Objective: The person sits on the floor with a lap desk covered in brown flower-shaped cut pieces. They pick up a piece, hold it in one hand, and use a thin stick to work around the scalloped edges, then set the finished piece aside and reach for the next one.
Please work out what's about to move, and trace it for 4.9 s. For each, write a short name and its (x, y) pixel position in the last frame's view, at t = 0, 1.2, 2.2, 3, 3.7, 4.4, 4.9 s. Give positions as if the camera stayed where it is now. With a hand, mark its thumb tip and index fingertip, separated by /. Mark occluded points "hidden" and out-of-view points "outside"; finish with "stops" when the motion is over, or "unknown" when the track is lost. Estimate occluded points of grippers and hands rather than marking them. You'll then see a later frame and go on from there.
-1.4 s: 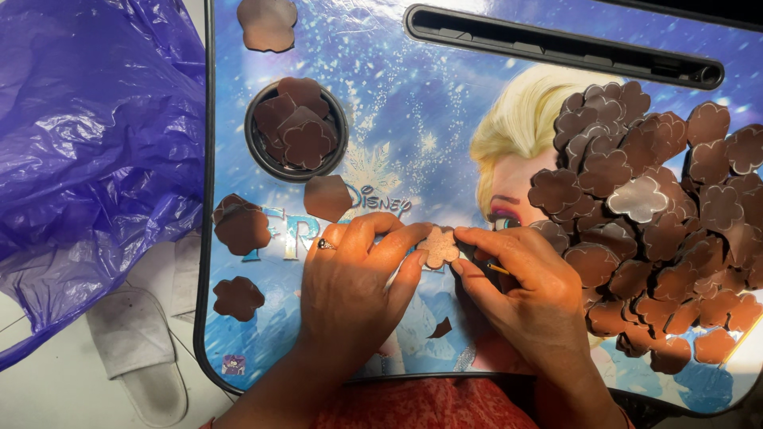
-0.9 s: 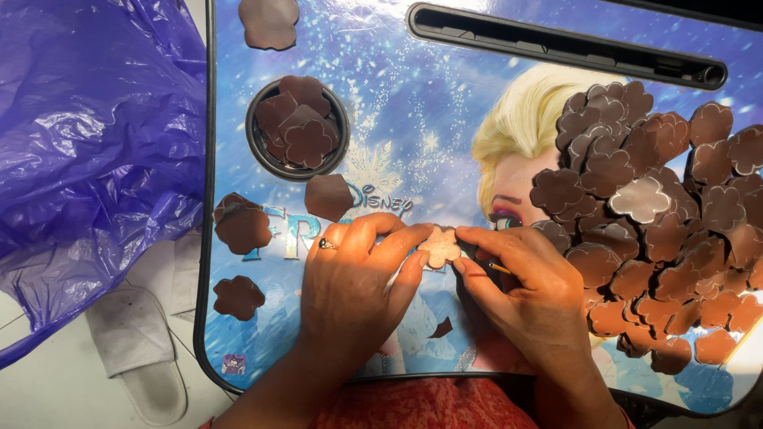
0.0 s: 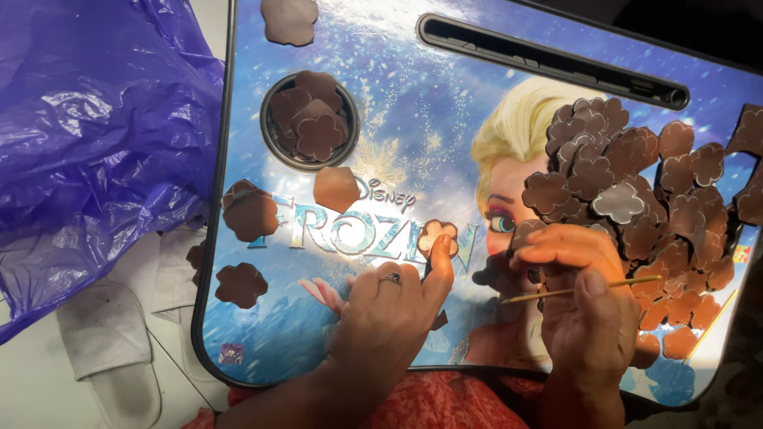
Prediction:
thin wooden stick: (581, 290) (466, 291) (473, 263) (470, 248) (503, 255) (494, 280) (492, 279)
left hand: (418, 287)/(437, 241) (407, 303)/(423, 264) (404, 299)/(428, 247) (391, 295)/(426, 241) (387, 292)/(427, 241) (400, 301)/(427, 245) (421, 298)/(429, 242)
right hand: (592, 269)/(541, 260) (431, 273)/(434, 268) (446, 245)/(446, 246) (446, 228)/(446, 227) (485, 237)/(477, 242) (476, 265)/(477, 264) (477, 265)/(476, 264)

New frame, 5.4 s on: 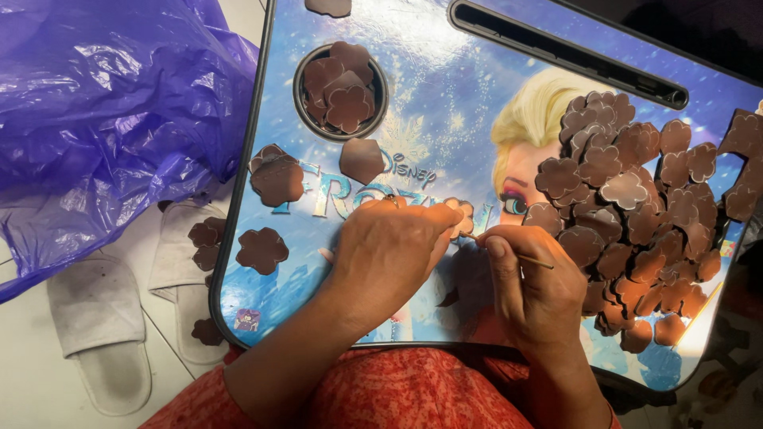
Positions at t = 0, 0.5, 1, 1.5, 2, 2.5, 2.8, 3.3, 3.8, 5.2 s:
thin wooden stick: (509, 253) (496, 257) (495, 254) (565, 275) (502, 236) (502, 243) (502, 247) (502, 252) (501, 256) (500, 260)
small tan flower template: (455, 217) (456, 218) (457, 218) (463, 222) (453, 214) (456, 208) (505, 252) (463, 252) (459, 252) (457, 255)
brown flower-shaped piece: hidden hidden hidden hidden (446, 222) (573, 241) (543, 222) stops
brown rounded hexagonal piece: hidden hidden hidden hidden hidden hidden hidden hidden (362, 99) (326, 180)
left hand: (448, 231)/(457, 214) (452, 231)/(461, 210) (441, 235)/(456, 209) (466, 246)/(464, 196) (445, 217)/(430, 195) (448, 212)/(444, 197) (491, 254)/(493, 236) (395, 151)/(396, 127) (342, 91)/(331, 89) (340, 114)/(340, 96)
right hand: (495, 236)/(491, 236) (477, 241)/(475, 239) (477, 236)/(475, 235) (559, 254)/(531, 242) (483, 239)/(491, 216) (625, 254)/(618, 248) (577, 270)/(597, 235) (478, 256)/(465, 259) (473, 255)/(461, 253) (470, 259)/(460, 258)

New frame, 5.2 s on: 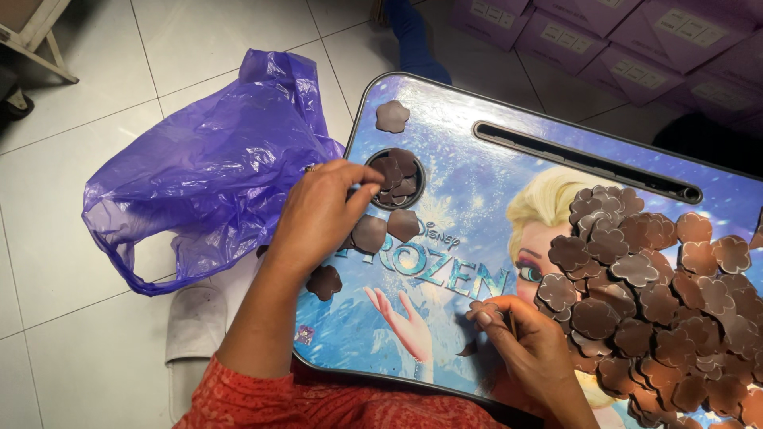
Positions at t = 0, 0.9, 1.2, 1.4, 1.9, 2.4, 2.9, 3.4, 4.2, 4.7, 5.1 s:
thin wooden stick: (513, 323) (511, 317) (512, 317) (511, 316) (511, 315) (513, 309) (506, 295) (486, 281) (477, 282) (475, 282) (510, 288)
small tan flower template: (473, 313) (472, 312) (474, 312) (474, 312) (475, 311) (477, 311) (469, 294) (447, 287) stops
dark brown outlined piece: hidden (394, 225) (393, 226) (359, 243) (365, 276) stops
brown cut piece: (401, 164) (401, 164) (401, 164) (401, 164) (398, 162) (453, 277) (449, 288) (444, 290) hidden hidden hidden
left hand: (375, 190)/(377, 180) (380, 239)/(375, 207) (389, 246)/(385, 215) (375, 259)/(372, 240) (398, 167)/(400, 132) (444, 271)/(440, 255) (431, 307)/(431, 277) (427, 299)/(427, 275) (424, 299)/(426, 282) (427, 295)/(425, 281) (433, 298)/(424, 281)
right hand: (484, 318)/(476, 318) (484, 316)/(476, 314) (485, 317)/(477, 316) (484, 316)/(475, 315) (484, 316)/(475, 315) (492, 311)/(477, 315) (482, 297)/(476, 292) (459, 289)/(457, 275) (454, 290)/(451, 275) (452, 290)/(449, 275) (478, 290)/(479, 276)

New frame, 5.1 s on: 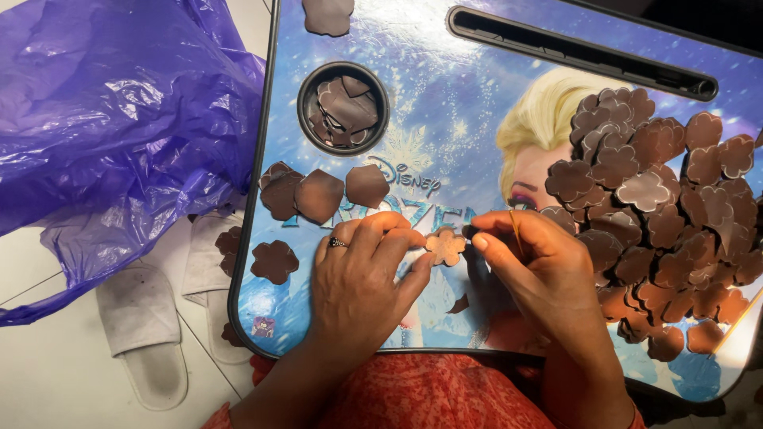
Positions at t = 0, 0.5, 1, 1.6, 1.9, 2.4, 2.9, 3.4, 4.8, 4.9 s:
thin wooden stick: (516, 235) (499, 251) (495, 253) (562, 275) (516, 269) (531, 214) (532, 198) (530, 198) (532, 256) (546, 260)
left hand: (427, 261)/(416, 243) (426, 260)/(419, 241) (429, 265)/(430, 240) (428, 286)/(441, 250) (416, 292)/(440, 249) (430, 285)/(427, 239) (430, 281)/(425, 238) (430, 283)/(425, 239) (466, 298)/(444, 234) (465, 300)/(445, 236)
right hand: (478, 241)/(477, 224) (471, 252)/(470, 232) (470, 253)/(470, 232) (558, 264)/(523, 253) (495, 257)/(479, 241) (469, 255)/(486, 234) (468, 257)/(485, 236) (467, 256)/(484, 235) (591, 298)/(574, 274) (615, 294)/(592, 277)

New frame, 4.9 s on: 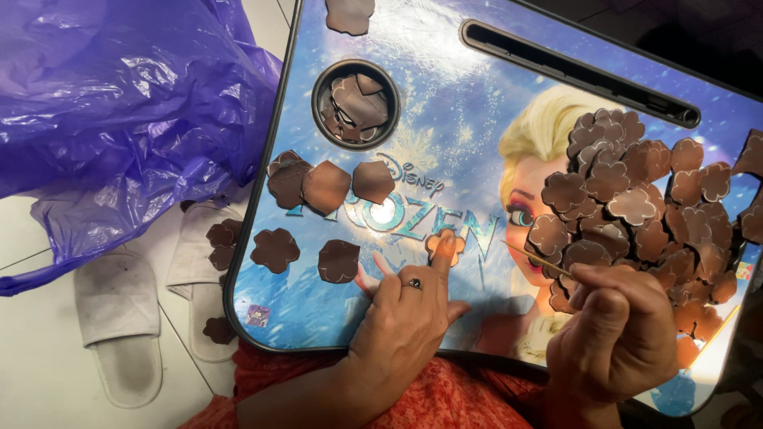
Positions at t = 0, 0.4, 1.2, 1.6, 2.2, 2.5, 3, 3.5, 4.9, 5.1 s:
thin wooden stick: (542, 261) (495, 260) (481, 274) (475, 277) (472, 264) (470, 257) (476, 254) (483, 252) (496, 259) (498, 258)
left hand: (459, 301)/(444, 235) (455, 304)/(438, 238) (447, 300)/(413, 273) (428, 302)/(407, 289) (452, 298)/(414, 273) (427, 300)/(406, 290) (432, 298)/(405, 280) (443, 297)/(410, 265) (433, 292)/(435, 235) (450, 299)/(435, 235)
right hand: (609, 295)/(585, 280) (518, 260)/(508, 257) (460, 262)/(453, 257) (453, 263)/(447, 255) (451, 250)/(450, 249) (450, 241)/(447, 240) (456, 237)/(453, 238) (465, 238)/(460, 237) (480, 246)/(476, 244) (485, 244)/(480, 246)

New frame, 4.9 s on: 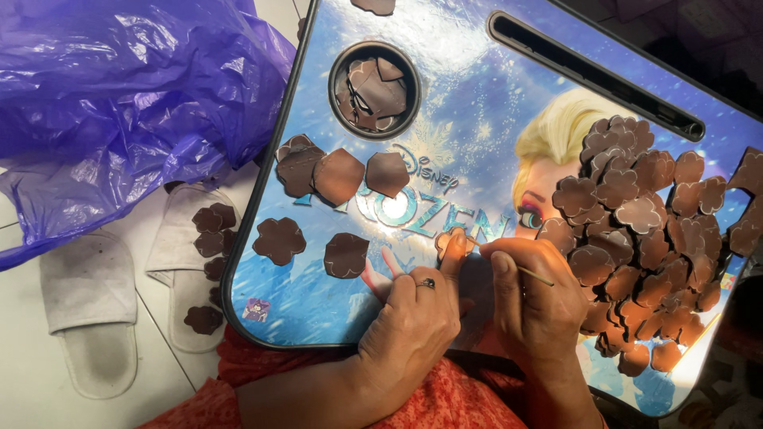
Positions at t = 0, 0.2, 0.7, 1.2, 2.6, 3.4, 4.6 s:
thin wooden stick: (515, 265) (517, 264) (519, 274) (522, 273) (517, 262) (524, 284) (500, 297)
left hand: (441, 293)/(450, 235) (457, 300)/(450, 235) (457, 298)/(455, 238) (458, 300)/(455, 239) (457, 302)/(454, 241) (468, 265)/(459, 252) (466, 253)/(439, 261)
right hand: (499, 250)/(494, 248) (505, 249)/(499, 250) (508, 260)/(504, 259) (511, 260)/(505, 260) (503, 247)/(499, 246) (516, 273)/(504, 269) (489, 286)/(485, 282)

